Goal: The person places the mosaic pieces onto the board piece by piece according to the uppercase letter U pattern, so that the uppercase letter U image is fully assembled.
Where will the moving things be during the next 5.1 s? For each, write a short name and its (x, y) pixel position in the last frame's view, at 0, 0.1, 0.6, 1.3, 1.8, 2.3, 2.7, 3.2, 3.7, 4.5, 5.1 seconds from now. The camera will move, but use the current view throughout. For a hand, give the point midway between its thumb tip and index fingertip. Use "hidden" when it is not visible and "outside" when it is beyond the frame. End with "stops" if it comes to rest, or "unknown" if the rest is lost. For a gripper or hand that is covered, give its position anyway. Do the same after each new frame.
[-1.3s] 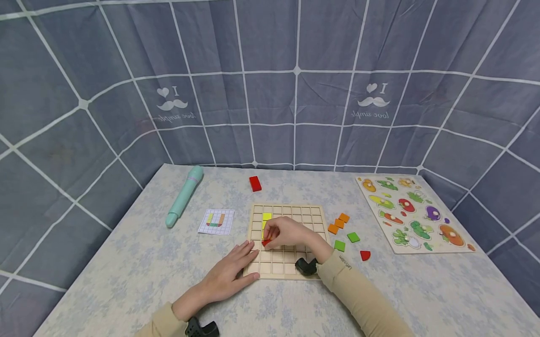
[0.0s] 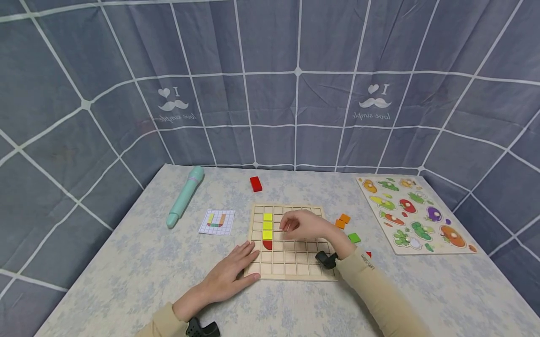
green square tile: (340, 246) (340, 246) (340, 246) (340, 246) (340, 246) (340, 246) (341, 246) (341, 245) (329, 236) (290, 233) (278, 241)
right hand: (280, 235) (287, 232) (327, 229) (338, 243) (338, 245) (338, 247) (338, 248) (338, 247) (325, 237) (286, 234) (274, 243)

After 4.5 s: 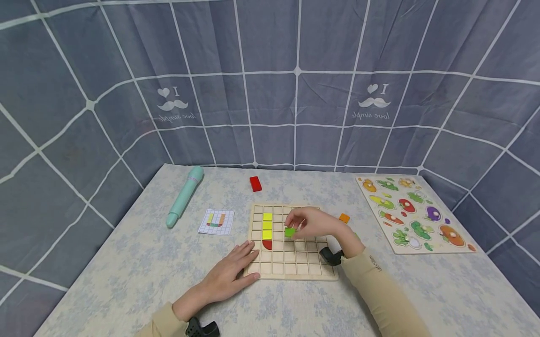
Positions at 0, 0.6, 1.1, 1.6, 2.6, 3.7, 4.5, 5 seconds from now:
green square tile: (289, 232) (278, 240) (278, 244) stops
right hand: (286, 234) (274, 242) (274, 246) unknown

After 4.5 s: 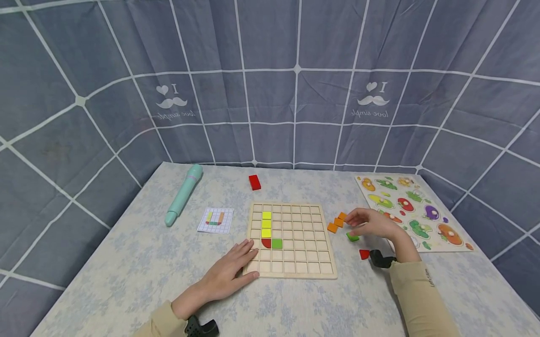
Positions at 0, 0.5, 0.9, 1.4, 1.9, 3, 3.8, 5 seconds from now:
green square tile: (353, 237) (352, 236) (351, 235) (349, 235) (347, 235) (346, 234) (322, 228) (288, 241)
right hand: (345, 228) (344, 231) (344, 232) (343, 233) (343, 235) (342, 233) (317, 229) (283, 243)

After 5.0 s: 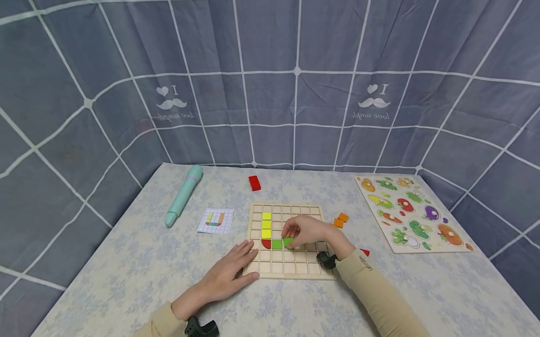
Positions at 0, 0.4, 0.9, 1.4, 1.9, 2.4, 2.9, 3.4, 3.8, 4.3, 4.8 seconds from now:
red quarter-circle tile: (366, 252) (366, 252) (366, 252) (366, 252) (366, 252) (364, 253) (364, 253) (364, 253) (363, 253) (359, 253) (342, 247)
right hand: (282, 244) (282, 245) (287, 242) (321, 232) (350, 239) (355, 252) (356, 255) (356, 254) (356, 254) (353, 254) (336, 249)

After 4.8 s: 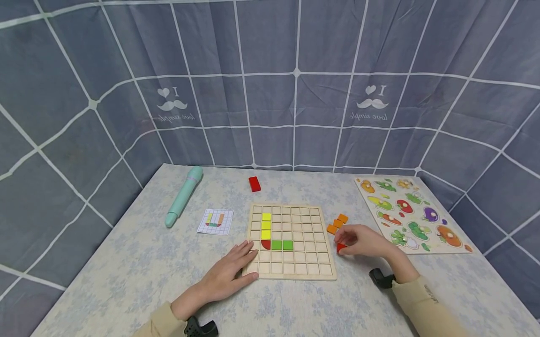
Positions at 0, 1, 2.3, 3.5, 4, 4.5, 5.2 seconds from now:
red quarter-circle tile: (341, 247) (304, 242) (298, 245) stops
right hand: (335, 249) (298, 244) (296, 239) (328, 227) stops

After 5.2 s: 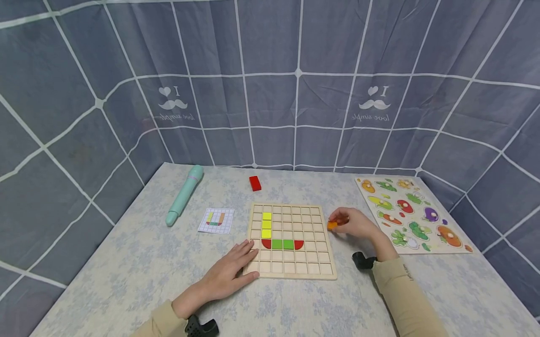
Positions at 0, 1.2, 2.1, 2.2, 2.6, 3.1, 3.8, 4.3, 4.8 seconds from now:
orange square tile: (332, 226) (302, 232) (298, 235) stops
right hand: (328, 226) (299, 234) (295, 235) (295, 236) (302, 228) (322, 218) (334, 221) stops

